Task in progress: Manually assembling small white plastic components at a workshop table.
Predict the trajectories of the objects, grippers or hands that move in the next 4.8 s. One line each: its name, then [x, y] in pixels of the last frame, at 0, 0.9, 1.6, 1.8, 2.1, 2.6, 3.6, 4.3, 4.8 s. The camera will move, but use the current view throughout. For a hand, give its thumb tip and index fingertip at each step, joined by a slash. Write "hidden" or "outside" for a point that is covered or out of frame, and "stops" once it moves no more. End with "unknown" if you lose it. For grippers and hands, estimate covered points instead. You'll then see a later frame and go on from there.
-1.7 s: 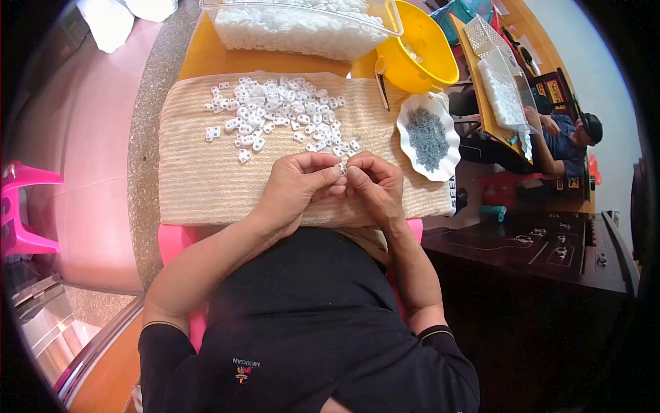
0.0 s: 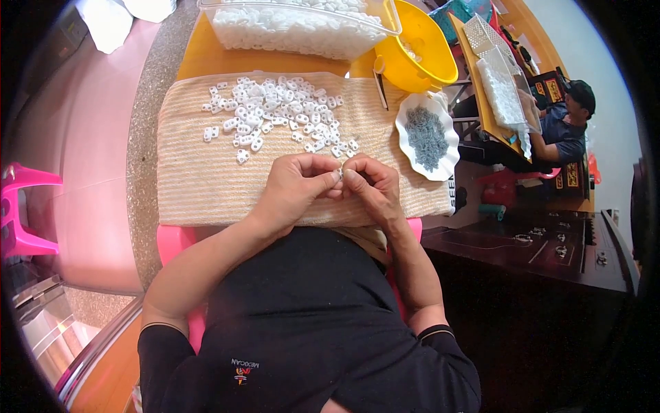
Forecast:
small white plastic two-hole insert: [340, 173] [341, 172] [340, 173] [339, 172] [340, 170] [304, 119] [292, 113] [284, 103] [284, 104]
left hand: [339, 174]/[342, 171] [336, 172]/[341, 168] [338, 174]/[341, 168] [337, 175]/[340, 169] [335, 171]/[339, 165] [298, 124]/[300, 116] [287, 116]/[288, 109] [276, 108]/[277, 102] [276, 108]/[277, 102]
right hand: [348, 173]/[343, 178] [349, 171]/[343, 172] [347, 173]/[343, 179] [346, 171]/[341, 178] [347, 170]/[340, 172] [338, 161]/[335, 150] [320, 152]/[321, 145] [319, 131]/[316, 125] [311, 120]/[311, 114]

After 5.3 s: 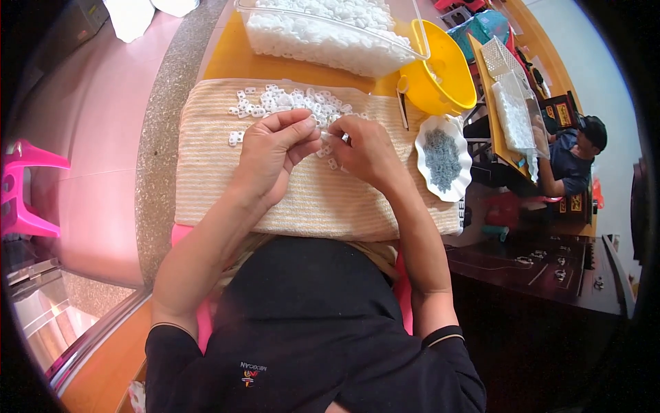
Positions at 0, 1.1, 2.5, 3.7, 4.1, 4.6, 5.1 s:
small white plastic two-hole insert: [313, 119] [322, 132] [321, 153] [326, 150] stops
white oval plastic cord-lock housing: [326, 133] [331, 143] [337, 157] [341, 151] stops
left hand: [305, 123]/[307, 114] [314, 134]/[314, 129] [311, 153]/[312, 147] [314, 151]/[318, 144] [318, 152]/[321, 145] stops
right hand: [335, 139]/[337, 136] [334, 151]/[331, 139] [342, 166]/[335, 151] [341, 159]/[337, 139] stops

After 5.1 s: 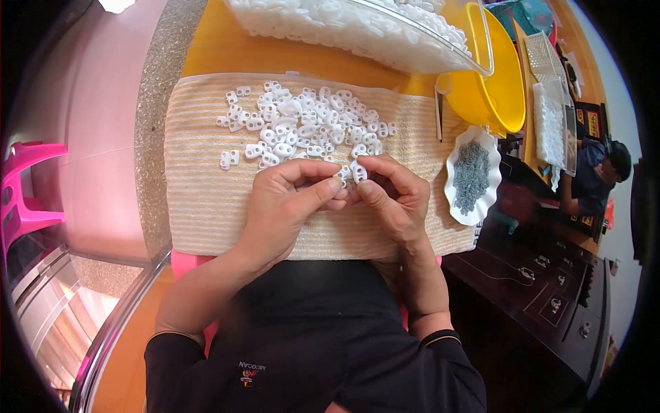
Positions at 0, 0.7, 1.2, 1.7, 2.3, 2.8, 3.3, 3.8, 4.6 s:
small white plastic two-hole insert: [341, 180] [342, 180] [342, 180] [345, 183] [350, 191] hidden hidden hidden hidden
white oval plastic cord-lock housing: [359, 173] [355, 177] [351, 179] [353, 182] [358, 192] [353, 200] [351, 199] [362, 207] hidden
left hand: [332, 182]/[337, 170] [335, 181]/[339, 173] [336, 182]/[340, 174] [337, 186]/[342, 176] [344, 194]/[336, 189] [345, 202]/[336, 201] [345, 203]/[338, 202] [353, 207]/[348, 203] [348, 187]/[344, 183]
right hand: [361, 187]/[358, 160] [356, 189]/[352, 162] [354, 191]/[348, 165] [358, 192]/[350, 168] [365, 205]/[355, 175] [354, 213]/[350, 186] [349, 211]/[347, 187] [358, 219]/[360, 198] [452, 141]/[456, 129]

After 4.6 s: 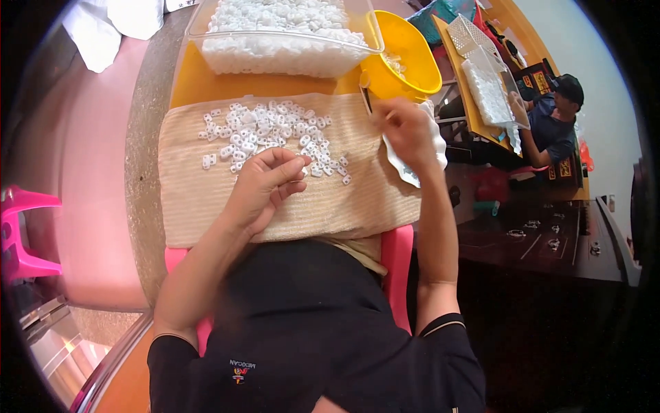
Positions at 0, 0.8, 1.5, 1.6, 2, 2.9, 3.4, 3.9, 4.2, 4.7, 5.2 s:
small white plastic two-hole insert: hidden hidden [336, 170] [331, 170] [320, 174] [324, 183] [320, 179] [320, 182] [317, 180] [313, 178] [312, 177]
left hand: [297, 162]/[295, 161] [305, 168]/[303, 168] [310, 175]/[309, 172] [312, 176]/[311, 171] [314, 177]/[316, 174] [317, 186]/[321, 177] [311, 180]/[314, 174] [315, 185]/[314, 179] [313, 183]/[313, 175] [307, 178]/[308, 173] [306, 179]/[307, 173]
right hand: [378, 116]/[379, 107] [354, 155]/[355, 152] [345, 168]/[347, 164] [339, 172]/[342, 167] [324, 181]/[325, 175] [327, 173]/[327, 166] [325, 176]/[323, 168] [325, 175]/[324, 170] [323, 177]/[322, 173] stops

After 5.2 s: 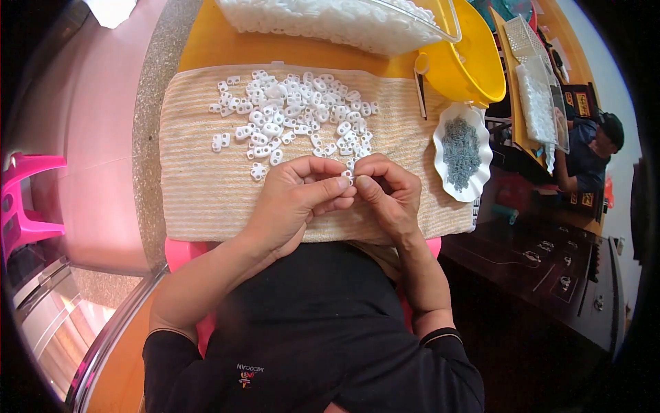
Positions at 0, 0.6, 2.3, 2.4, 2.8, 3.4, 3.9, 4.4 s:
small white plastic two-hole insert: [348, 177] [347, 180] [337, 162] [338, 161] [335, 157] [331, 150] [329, 144] [329, 145]
white oval plastic cord-lock housing: hidden hidden hidden hidden [358, 132] [346, 133] [344, 145] [343, 159]
left hand: [341, 179]/[342, 170] [344, 184]/[345, 175] [332, 166]/[332, 157] [332, 165]/[332, 157] [329, 161]/[328, 152] [324, 155]/[324, 145] [319, 149]/[318, 138] [318, 152]/[317, 140]
right hand: [359, 181]/[356, 176] [355, 185]/[354, 181] [355, 135]/[353, 123] [355, 136]/[354, 125] [356, 136]/[354, 134] [352, 137]/[349, 126] [344, 163]/[342, 151] [340, 168]/[335, 147]

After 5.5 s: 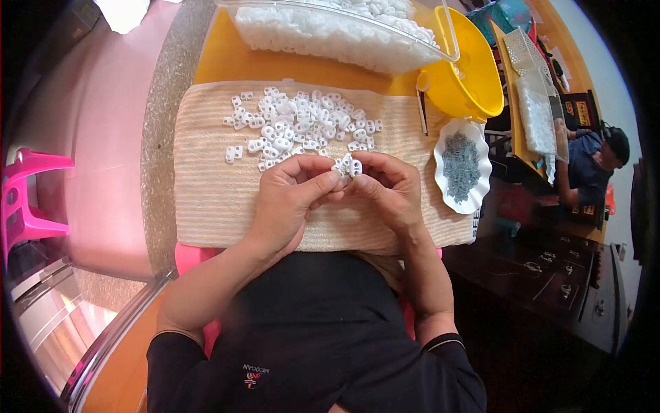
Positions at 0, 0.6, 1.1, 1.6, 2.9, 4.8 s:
white oval plastic cord-lock housing: [355, 168] [354, 172] [351, 176] [351, 177] [353, 186] [354, 185]
left hand: [332, 174]/[332, 164] [334, 177]/[334, 169] [337, 180]/[338, 171] [338, 182]/[341, 173] [341, 184]/[340, 176] [343, 182]/[345, 176]
right hand: [357, 180]/[351, 156] [357, 183]/[350, 159] [355, 187]/[347, 163] [355, 189]/[346, 165] [353, 197]/[346, 174] [349, 197]/[349, 173]

